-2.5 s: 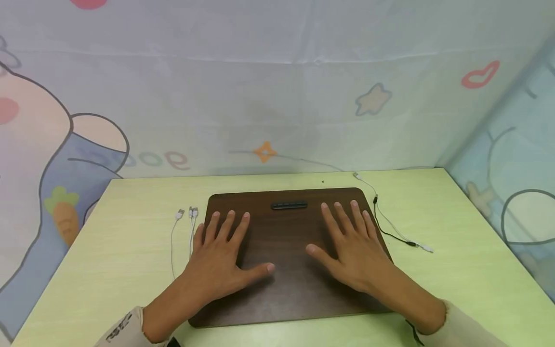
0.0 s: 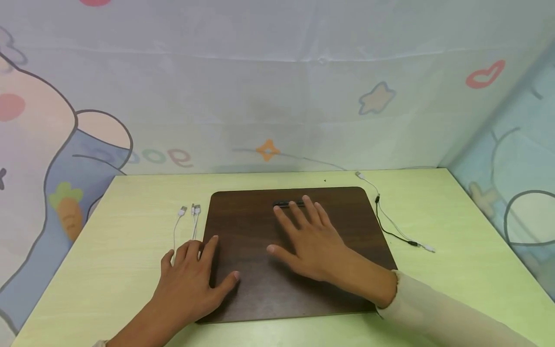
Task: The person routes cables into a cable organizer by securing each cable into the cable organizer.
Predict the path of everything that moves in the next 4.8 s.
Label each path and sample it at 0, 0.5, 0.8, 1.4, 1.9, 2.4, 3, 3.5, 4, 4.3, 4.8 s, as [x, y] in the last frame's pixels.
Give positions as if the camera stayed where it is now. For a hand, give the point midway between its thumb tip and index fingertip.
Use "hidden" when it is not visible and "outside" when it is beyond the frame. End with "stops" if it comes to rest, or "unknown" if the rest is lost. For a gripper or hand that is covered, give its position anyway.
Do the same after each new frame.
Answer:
left hand: [229, 250] [218, 254] [213, 256] [205, 260] [195, 267] [191, 270] stops

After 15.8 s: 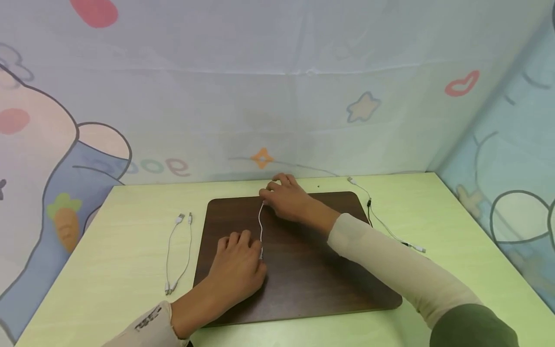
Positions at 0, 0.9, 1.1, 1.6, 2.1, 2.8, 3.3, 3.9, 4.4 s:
short white USB cable: [261, 227] [276, 223] [278, 222] [278, 223] [276, 223] [274, 226] [274, 228] [271, 236] [271, 236]
left hand: [256, 256] [270, 251] [273, 251] [276, 248] [276, 251] [275, 259] [277, 253] [266, 255] [257, 260]
right hand: [264, 198] [275, 196] [277, 196] [275, 196] [275, 197] [274, 200] [273, 198] [264, 196] [255, 200]

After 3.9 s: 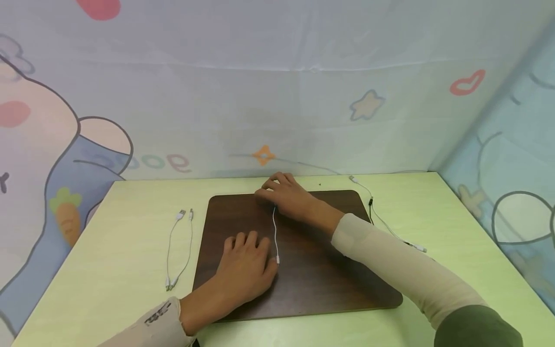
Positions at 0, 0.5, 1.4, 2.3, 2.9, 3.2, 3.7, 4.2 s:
left hand: [267, 253] [258, 257] [232, 262] [209, 263] [193, 265] [188, 269] [179, 273] [176, 279]
right hand: [265, 194] [256, 197] [239, 206] [229, 212] [223, 213] [222, 213] [220, 214] [215, 216]

